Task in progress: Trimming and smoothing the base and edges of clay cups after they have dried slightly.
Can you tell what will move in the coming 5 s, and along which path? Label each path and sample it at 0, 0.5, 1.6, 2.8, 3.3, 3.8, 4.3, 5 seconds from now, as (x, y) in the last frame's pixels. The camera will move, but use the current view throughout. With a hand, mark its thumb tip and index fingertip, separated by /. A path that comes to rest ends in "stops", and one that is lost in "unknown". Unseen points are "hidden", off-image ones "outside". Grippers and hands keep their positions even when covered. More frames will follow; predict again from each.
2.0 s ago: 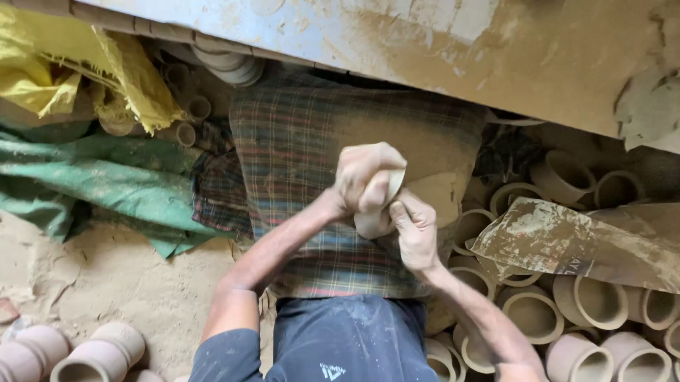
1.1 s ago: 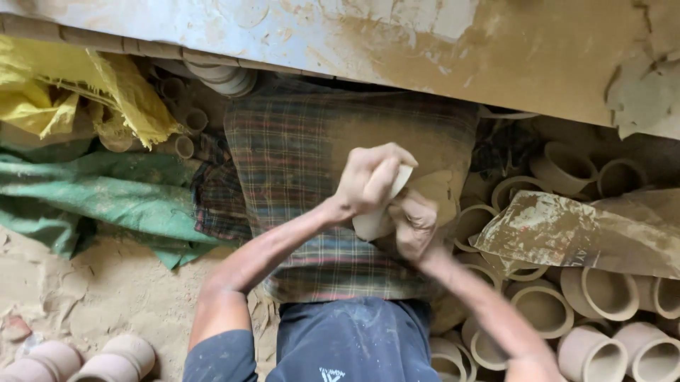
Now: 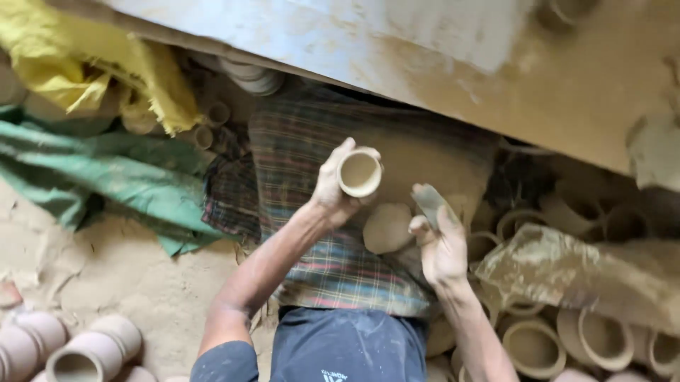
small clay cup: (359, 174) (354, 174) (377, 211) (381, 194) (377, 207) (285, 124) (208, 48) outside
small grey-green sandpaper strip: (430, 204) (437, 208) hidden hidden hidden (433, 196) (443, 194) (439, 211)
left hand: (348, 141)/(373, 158) (333, 142)/(366, 159) (380, 182)/(391, 200) (381, 164)/(397, 179) (378, 194)/(384, 184) (247, 93)/(284, 104) outside outside
right hand: (445, 207)/(428, 189) (446, 214)/(434, 195) (386, 233)/(379, 221) (382, 224)/(370, 213) (391, 214)/(375, 228) (447, 198)/(432, 180) (453, 196)/(441, 179) (449, 217)/(434, 197)

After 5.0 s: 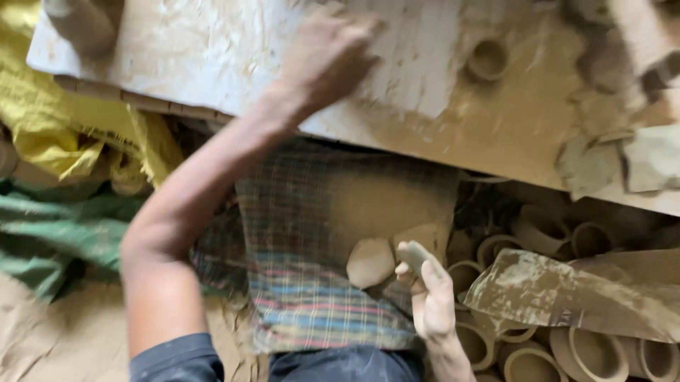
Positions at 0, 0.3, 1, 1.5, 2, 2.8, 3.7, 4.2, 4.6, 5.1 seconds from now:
ribbed clay cup: (487, 60) (475, 51) (417, 158) (383, 187) (319, 222) (321, 245) (336, 226) (325, 225) (344, 271) (349, 295)
small grey-green sandpaper strip: (419, 258) (441, 267) (434, 258) (429, 258) (408, 248) (476, 142) (468, 149) stops
rounded beige sanding pad: (371, 263) (371, 263) (371, 263) (371, 263) (371, 263) (371, 263) (371, 263) (371, 271) (376, 291) (386, 338)
left hand: (374, 46)/(373, 36) (465, 71)/(478, 62) (390, 134)/(417, 166) (353, 175)/(374, 194) (283, 218)/(294, 233) (293, 240)/(301, 260) (329, 240)/(338, 236) (326, 237)/(314, 215) (350, 259)/(358, 263) (366, 297)/(368, 302)
right hand: (428, 263)/(412, 245) (451, 271)/(437, 252) (442, 262)/(427, 244) (440, 261)/(426, 245) (418, 248)/(405, 231) (478, 146)/(511, 114) (368, 272)/(378, 254) (391, 260)/(390, 250) (393, 271)/(396, 253) (402, 307)/(405, 286)

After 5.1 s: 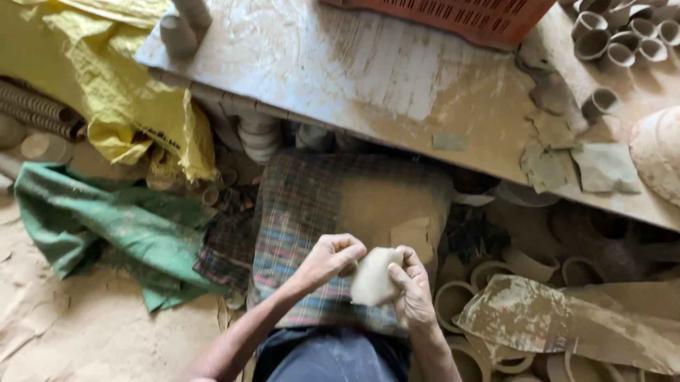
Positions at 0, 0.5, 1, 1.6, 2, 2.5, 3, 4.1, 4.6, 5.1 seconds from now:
ribbed clay cup: (347, 265) (339, 313) (339, 316) (341, 301) (349, 281) (361, 284) (363, 219) (421, 202) (423, 206) (423, 195)
rounded beige sanding pad: (375, 277) (378, 303) (383, 307) (387, 295) (395, 271) (405, 263) (413, 235) (440, 236) (444, 229) (445, 193)
left hand: (362, 249)/(363, 257) (366, 288)/(365, 294) (363, 289)/(367, 291) (367, 277)/(363, 283) (372, 255)/(380, 265) (373, 255)/(381, 264) (351, 215)/(365, 208) (416, 228)/(424, 217) (420, 229)/(430, 216) (420, 214)/(429, 200)
right hand: (392, 266)/(396, 251) (402, 286)/(404, 269) (404, 290)/(406, 272) (406, 276)/(406, 262) (425, 286)/(401, 243) (428, 261)/(410, 230) (424, 252)/(417, 209) (441, 208)/(424, 201) (454, 201)/(437, 197) (484, 195)/(436, 178)

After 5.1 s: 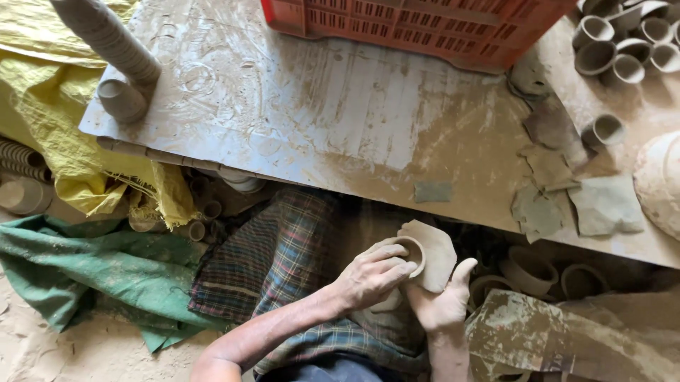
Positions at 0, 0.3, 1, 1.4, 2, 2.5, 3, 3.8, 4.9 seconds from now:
ribbed clay cup: (407, 257) (410, 260) (407, 242) (424, 258) (409, 215) (403, 200) (414, 236) (400, 197) (409, 211)
rounded beige sanding pad: (431, 255) (433, 263) (418, 266) (446, 244) (447, 236) (412, 236) (441, 211) (421, 233) (414, 244)
left hand: (404, 278)/(413, 266) (404, 287)/(418, 275) (405, 270)/(418, 260) (425, 270)/(431, 264) (391, 213)/(411, 212) (404, 225)/(404, 222) (407, 249)/(408, 240) (416, 259)/(412, 251) (403, 225)/(412, 217)
right hand: (476, 259)/(422, 231) (445, 269)/(422, 250) (439, 265)/(426, 242) (468, 260)/(439, 232) (452, 249)/(455, 218) (402, 249)/(424, 206) (451, 224)/(441, 201) (444, 235)/(428, 218) (401, 253)/(430, 217)

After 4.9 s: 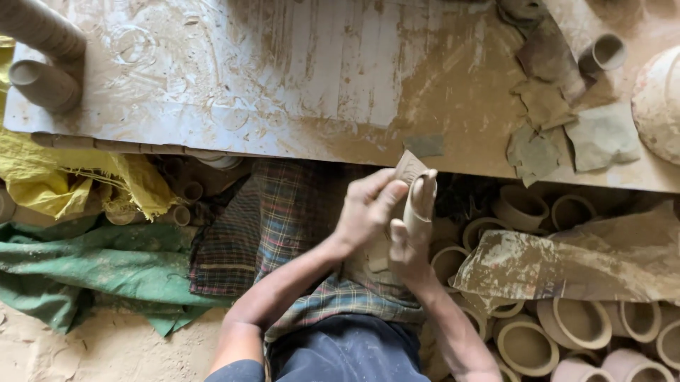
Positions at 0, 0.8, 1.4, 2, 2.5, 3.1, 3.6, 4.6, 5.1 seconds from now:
ribbed clay cup: (410, 171) (417, 197) (399, 174) (411, 186) (400, 182) (401, 167) (419, 183) (407, 195) (396, 190)
rounded beige sanding pad: (419, 207) (451, 174) (436, 196) (441, 186) (446, 173) (417, 191) (452, 168) (436, 163) (428, 174)
left hand: (404, 187)/(413, 177) (420, 213)/(418, 211) (385, 178)/(400, 176) (408, 200)/(406, 197) (389, 191)/(402, 182) (403, 186)/(407, 178) (420, 205)/(419, 198) (403, 206)/(401, 201) (384, 191)/(394, 191)
right hand: (406, 218)/(434, 174) (456, 183)/(427, 159) (436, 217)/(436, 190) (427, 212)/(444, 161) (450, 204)/(447, 190) (404, 217)/(427, 162) (438, 191)/(438, 165) (445, 191)/(401, 190) (443, 190)/(417, 168)

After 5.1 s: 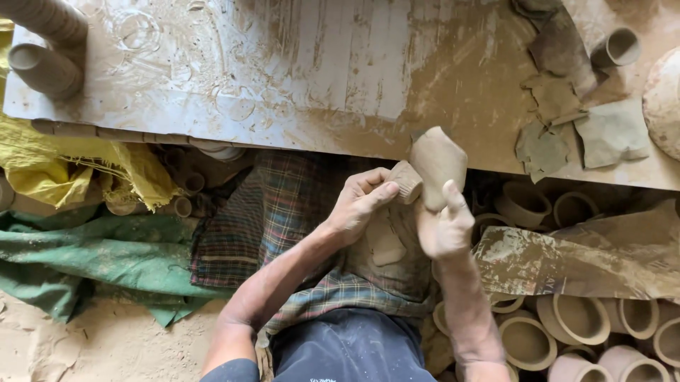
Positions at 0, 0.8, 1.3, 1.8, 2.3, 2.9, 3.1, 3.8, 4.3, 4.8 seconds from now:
ribbed clay cup: (404, 181) (403, 179) (409, 179) (412, 151) (411, 184) (422, 199) (419, 167) (411, 166) (404, 160) (412, 192)
rounded beige sanding pad: (438, 167) (431, 195) (443, 169) (441, 175) (452, 171) (452, 174) (453, 175) (446, 191) (431, 176) (435, 162)
left hand: (392, 183)/(402, 183) (403, 189)/(409, 176) (418, 188)/(422, 175) (435, 214)/(436, 210) (399, 199)/(407, 193) (423, 212)/(422, 210) (419, 200)/(419, 198) (398, 179)/(408, 174) (410, 193)/(413, 183) (413, 216)/(416, 202)
right hand: (453, 183)/(426, 160) (446, 201)/(434, 170) (434, 200)/(439, 157) (455, 180)/(440, 152) (475, 182)/(456, 154) (449, 192)/(434, 170) (441, 207)/(449, 154) (438, 211)/(456, 164) (428, 200)/(432, 146) (450, 175)/(433, 143)

